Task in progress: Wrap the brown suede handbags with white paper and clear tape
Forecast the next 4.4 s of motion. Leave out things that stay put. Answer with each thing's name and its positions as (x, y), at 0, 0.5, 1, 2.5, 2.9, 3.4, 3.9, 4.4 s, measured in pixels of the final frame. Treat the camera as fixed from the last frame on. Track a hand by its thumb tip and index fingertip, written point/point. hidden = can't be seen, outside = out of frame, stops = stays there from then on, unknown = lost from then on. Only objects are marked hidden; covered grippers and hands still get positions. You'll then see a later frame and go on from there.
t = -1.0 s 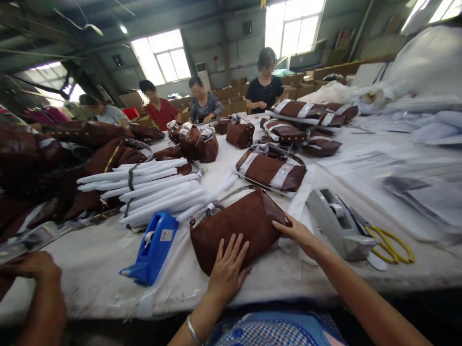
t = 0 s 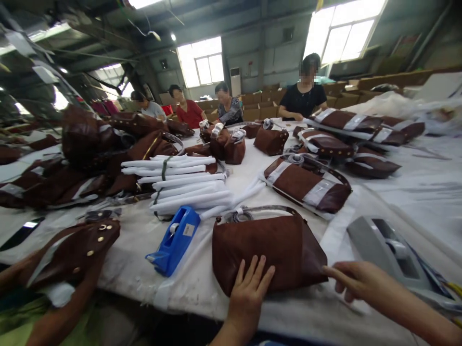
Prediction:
brown suede handbag: (266, 253) (268, 253) (260, 250) (263, 250) (263, 253) (263, 251) (258, 233) (258, 229)
rolled white paper stick: (244, 197) (234, 203) (271, 205) (301, 277) (319, 282) (321, 285) (279, 237) (279, 233)
white paper strip: (338, 231) (338, 231) (338, 231) (338, 231) (338, 231) (338, 231) (334, 245) (331, 245)
left hand: (260, 282)/(273, 267) (269, 277)/(273, 267) (258, 276)/(272, 262) (252, 280)/(272, 267) (252, 281)/(273, 272) (263, 284)/(280, 270) (243, 253)/(255, 238) (243, 251)/(255, 234)
right hand: (315, 264)/(325, 278) (251, 195)/(242, 190) (320, 204)/(309, 196) (307, 292)/(304, 273) (304, 274)/(285, 261) (299, 271)/(286, 264) (316, 277)/(312, 270) (326, 268)/(317, 263)

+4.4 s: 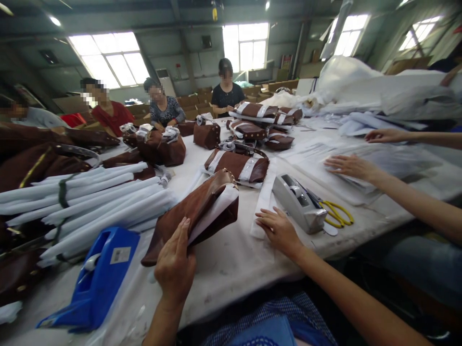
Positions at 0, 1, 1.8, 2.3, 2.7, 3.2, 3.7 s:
brown suede handbag: (193, 216) (187, 218) (200, 223) (205, 231) (197, 240) stops
rolled white paper stick: (214, 211) (204, 209) (227, 226) hidden hidden hidden hidden
white paper strip: (262, 207) (227, 257) (237, 269) (236, 279) (236, 279) (236, 279) (213, 200)
left hand: (184, 245)/(186, 221) (179, 241)/(174, 221) (186, 253)/(201, 231) (197, 258)/(213, 241) (196, 270)/(211, 251) (224, 264)/(228, 245) (224, 261)/(227, 244)
right hand: (259, 225)/(253, 225) (230, 249)/(231, 227) (240, 225)/(236, 224) (246, 246)/(230, 237) (244, 250)/(228, 244) (239, 250)/(228, 245) (208, 199)/(212, 196)

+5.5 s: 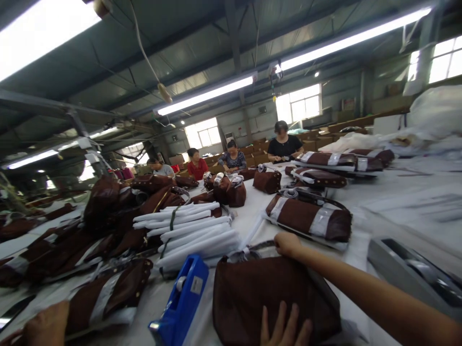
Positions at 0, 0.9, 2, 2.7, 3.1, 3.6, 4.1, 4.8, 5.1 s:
white paper strip: (277, 248) (284, 242) (298, 286) (300, 291) (299, 293) (297, 288) stops
right hand: (270, 245)/(272, 240) (290, 238)/(286, 231) (328, 331)/(317, 331) (341, 338)/(324, 316) outside outside (332, 329)/(314, 319) (342, 339)/(325, 332) outside

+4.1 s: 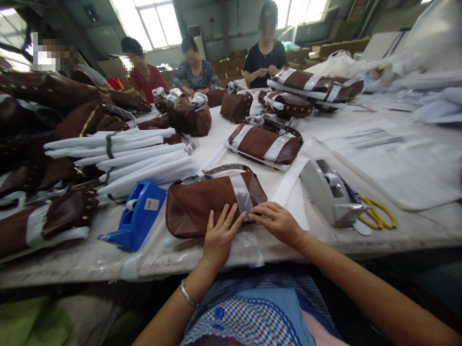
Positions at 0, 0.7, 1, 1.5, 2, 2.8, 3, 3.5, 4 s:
right hand: (258, 219)/(247, 215) (262, 223)/(252, 221) (272, 257)/(251, 245) (256, 253)/(245, 240) (258, 250)/(246, 244) (263, 233)/(250, 231) (260, 230)/(254, 231) (260, 224)/(253, 225) (258, 220)/(252, 222)

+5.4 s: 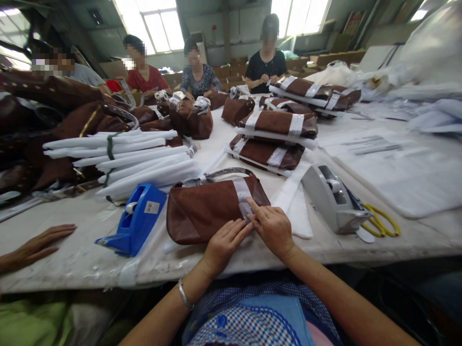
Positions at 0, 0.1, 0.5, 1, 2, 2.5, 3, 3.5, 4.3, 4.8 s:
piece of clear tape: hidden hidden hidden hidden (350, 203) (374, 211) (365, 234) (311, 228) (245, 206) (246, 207)
left hand: (238, 236)/(250, 226) (238, 236)/(250, 226) (239, 236)/(252, 225) (242, 234)/(255, 222) (234, 233)/(255, 218) (234, 233)/(254, 218) (234, 233)/(254, 217) (234, 233)/(250, 213) (237, 230)/(249, 216) (243, 232)/(250, 221)
right hand: (251, 214)/(247, 197) (251, 214)/(247, 196) (252, 215)/(247, 198) (252, 209)/(251, 193) (348, 197)/(344, 200) (391, 212)/(383, 212) (371, 236)/(366, 234) (322, 232)/(312, 231) (247, 204)/(249, 201) (244, 201)/(246, 195)

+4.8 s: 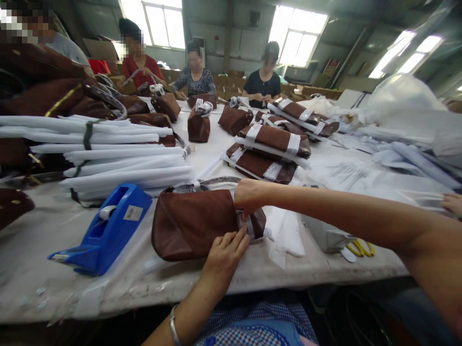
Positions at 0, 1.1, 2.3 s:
white paper strip: (242, 215) (242, 211) (237, 203)
left hand: (240, 248)/(248, 237) (233, 255)/(245, 243) (175, 260)/(191, 248)
right hand: (242, 215)/(244, 208) (255, 243)/(246, 227) (217, 258)/(218, 246)

